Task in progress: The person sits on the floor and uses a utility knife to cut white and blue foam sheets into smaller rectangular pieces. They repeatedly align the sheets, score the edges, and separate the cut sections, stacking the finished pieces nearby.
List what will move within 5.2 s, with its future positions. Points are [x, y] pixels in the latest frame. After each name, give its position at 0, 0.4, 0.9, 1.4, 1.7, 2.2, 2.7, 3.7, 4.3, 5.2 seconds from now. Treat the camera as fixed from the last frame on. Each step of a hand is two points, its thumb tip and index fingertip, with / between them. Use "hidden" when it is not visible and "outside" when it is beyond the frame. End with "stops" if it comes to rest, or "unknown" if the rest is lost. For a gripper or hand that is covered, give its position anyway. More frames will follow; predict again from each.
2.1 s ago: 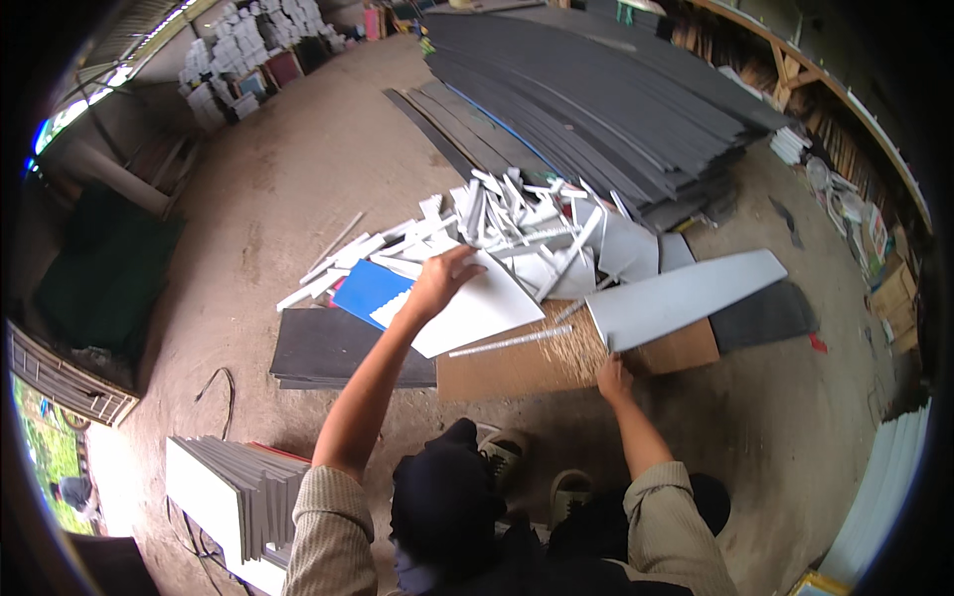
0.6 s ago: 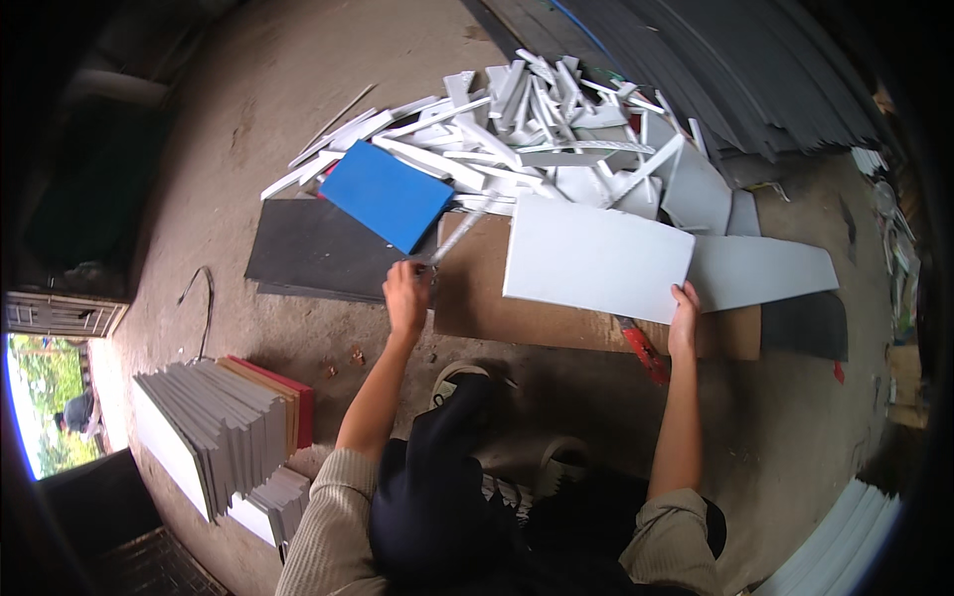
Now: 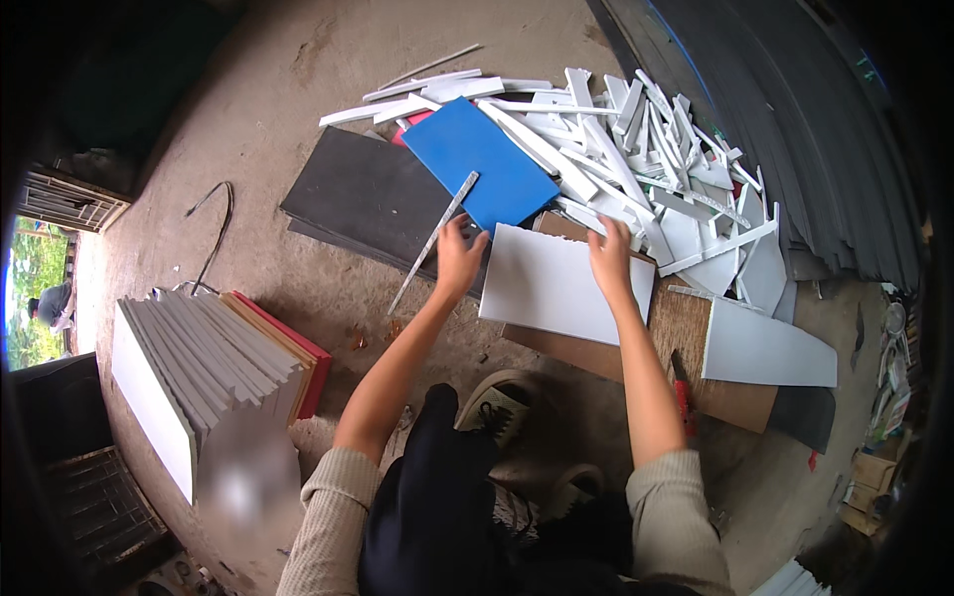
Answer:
white rectangular foam sheet: [563, 285] [553, 291] [553, 291] [553, 291] [553, 291] [565, 251] [622, 210] [591, 280] [593, 272] [599, 275]
blue foam sheet: [480, 161] [471, 152] [614, 40] [639, 333] [574, 381] [572, 316] [620, 311] [594, 333] [601, 314] [599, 321]
left hand: [483, 233]/[459, 214] [490, 206]/[452, 201] [540, 106]/[494, 81] [554, 170]/[524, 164] [506, 301]/[482, 284] [500, 275]/[473, 251] [522, 238]/[491, 194] [507, 301]/[494, 270] [511, 295]/[497, 263] [516, 296]/[499, 268]
right hand: [592, 235]/[603, 216] [541, 176]/[558, 158] [654, 133]/[698, 112] [701, 278]/[701, 276] [633, 333]/[652, 324] [626, 286]/[647, 278] [682, 267]/[695, 260] [633, 339]/[654, 336] stops

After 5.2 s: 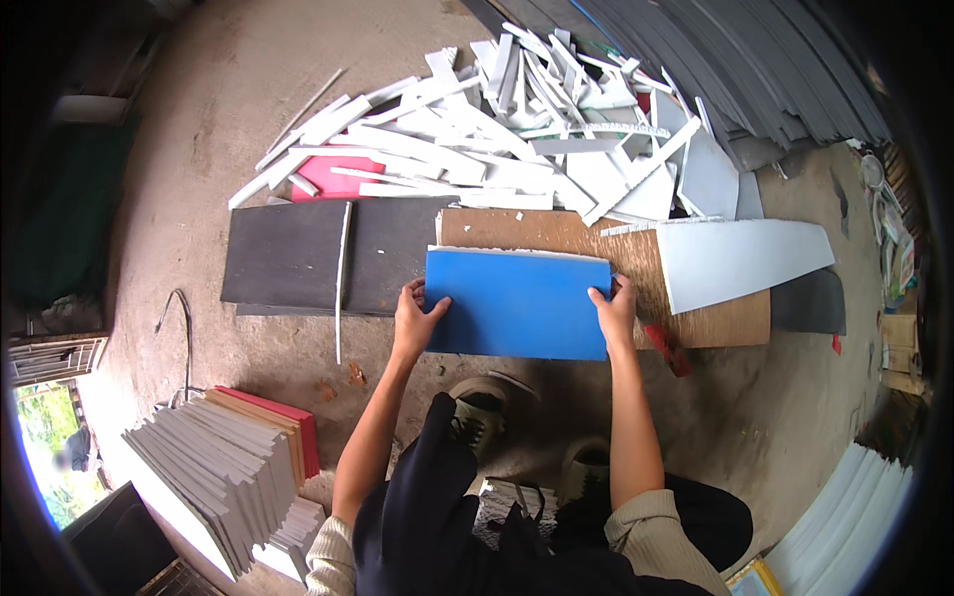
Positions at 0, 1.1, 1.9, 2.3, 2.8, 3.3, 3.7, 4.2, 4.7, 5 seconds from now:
white rectangular foam sheet: [519, 250] [505, 281] [504, 276] [506, 271] [512, 274] [518, 284] [517, 274] [506, 269] stops
blue foam sheet: [517, 304] [453, 288] [454, 284] [460, 281] [458, 274] [457, 273] [464, 277] stops
red utility knife: [665, 347] [665, 347] [665, 347] [665, 347] [665, 347] [644, 330] [542, 286] [534, 278] [522, 261] [516, 260]
left hand: [446, 302]/[422, 281] [432, 295]/[418, 277] [444, 288]/[397, 252] [498, 323]/[477, 240] [497, 310]/[481, 239] [483, 304]/[469, 252] [457, 304]/[408, 254] [451, 311]/[406, 253] [494, 298]/[473, 209] [495, 299]/[473, 210]
right hand: [588, 291]/[609, 278] [517, 287]/[521, 278] [512, 271]/[513, 267] [519, 269]/[520, 267] [570, 299]/[575, 282] [638, 321]/[642, 309] [523, 290]/[535, 282] [522, 283]/[530, 276] [496, 209]/[507, 200] [489, 206]/[498, 198]

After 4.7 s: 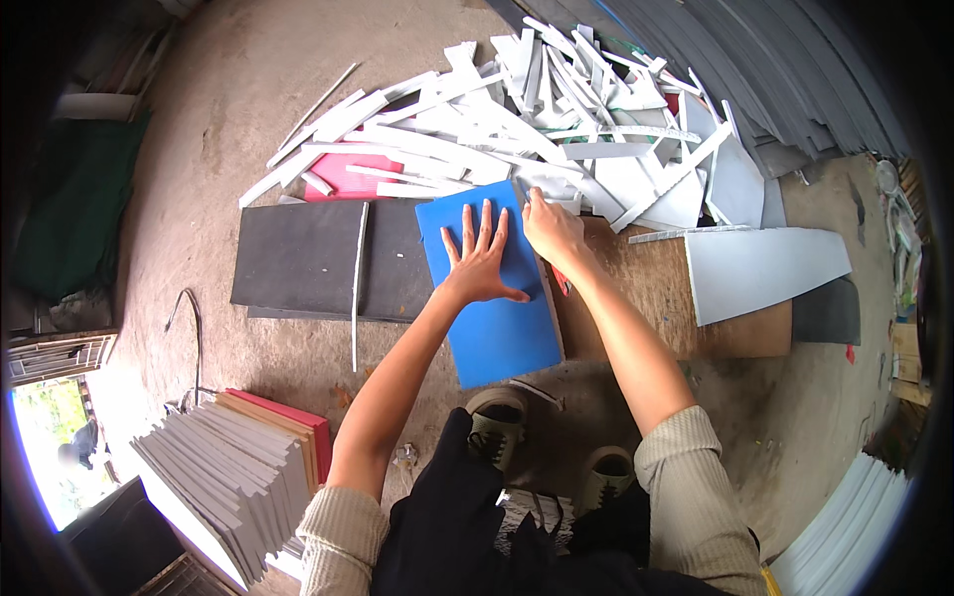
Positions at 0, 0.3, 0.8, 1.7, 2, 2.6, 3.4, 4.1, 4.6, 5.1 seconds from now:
white rectangular foam sheet: [544, 280] [546, 283] [542, 268] [545, 283] [535, 262] [546, 275] [526, 255] [538, 212] [561, 265] [576, 318]
blue foam sheet: [490, 283] [489, 284] [490, 283] [489, 286] [486, 284] [493, 284] [472, 275] [419, 277] stops
red utility knife: [556, 268] [549, 266] [590, 404] [547, 265] [578, 363] [634, 289] [637, 310] [628, 287] [642, 332] [720, 390]
left hand: [523, 304]/[503, 210] [523, 304]/[502, 211] [525, 293]/[500, 203] [524, 303]/[498, 211] [522, 297]/[494, 206] [522, 289]/[491, 204] [514, 262]/[473, 198] [489, 197]/[480, 164] [525, 254]/[488, 187] [592, 273]/[607, 226]
right hand: [527, 210]/[538, 201] [520, 206]/[528, 198] [562, 352]/[567, 342] [519, 208]/[525, 203] [549, 306]/[554, 297] [627, 294]/[643, 286] [556, 266]/[558, 261] [620, 289]/[638, 274] [640, 297]/[628, 303] [687, 358]/[690, 332]

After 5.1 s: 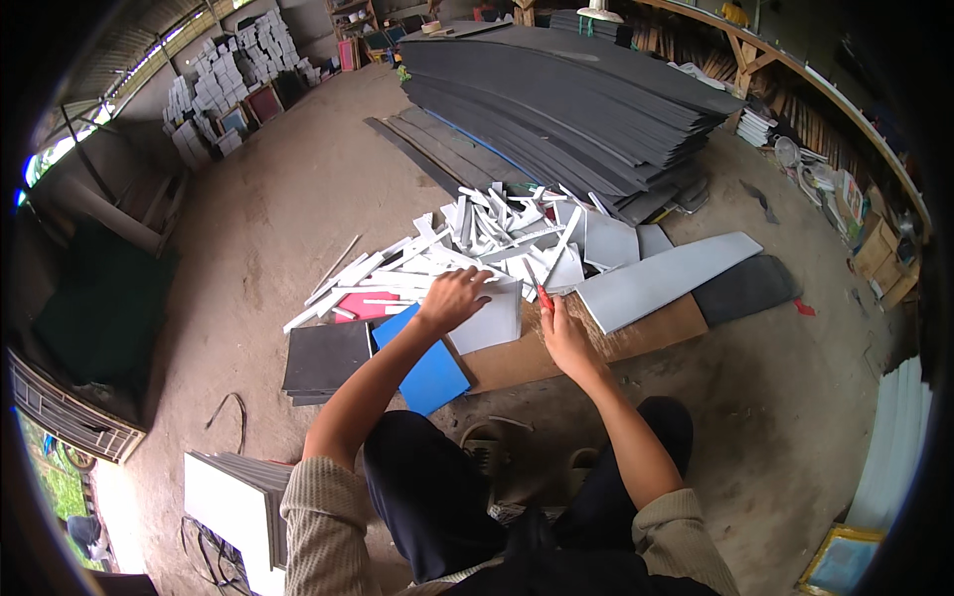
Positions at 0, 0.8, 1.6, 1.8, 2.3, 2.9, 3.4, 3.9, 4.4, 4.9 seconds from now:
white rectangular foam sheet: [487, 319] [496, 321] [494, 329] [498, 325] [493, 323] [494, 321] [490, 349] [499, 327] [504, 325] [465, 301]
red utility knife: [544, 301] [537, 312] [528, 309] [527, 302] [525, 308] [521, 296] [530, 362] [530, 344] [534, 373] [556, 339]
left hand: [487, 295]/[485, 272] [509, 284]/[505, 274] [502, 293]/[506, 276] [513, 289]/[507, 274] [513, 273]/[508, 271] [516, 279]/[509, 273] [512, 287]/[503, 279] [528, 293]/[519, 279] [522, 287]/[510, 279] [458, 257]/[439, 256]
right hand: [542, 311]/[551, 307] [536, 326]/[548, 320] [530, 323]/[540, 318] [528, 314]/[539, 310] [530, 321]/[539, 316] [528, 310]/[536, 306] [534, 362]/[541, 359] [531, 357]/[541, 353] [533, 383]/[540, 379] [558, 356]/[569, 346]

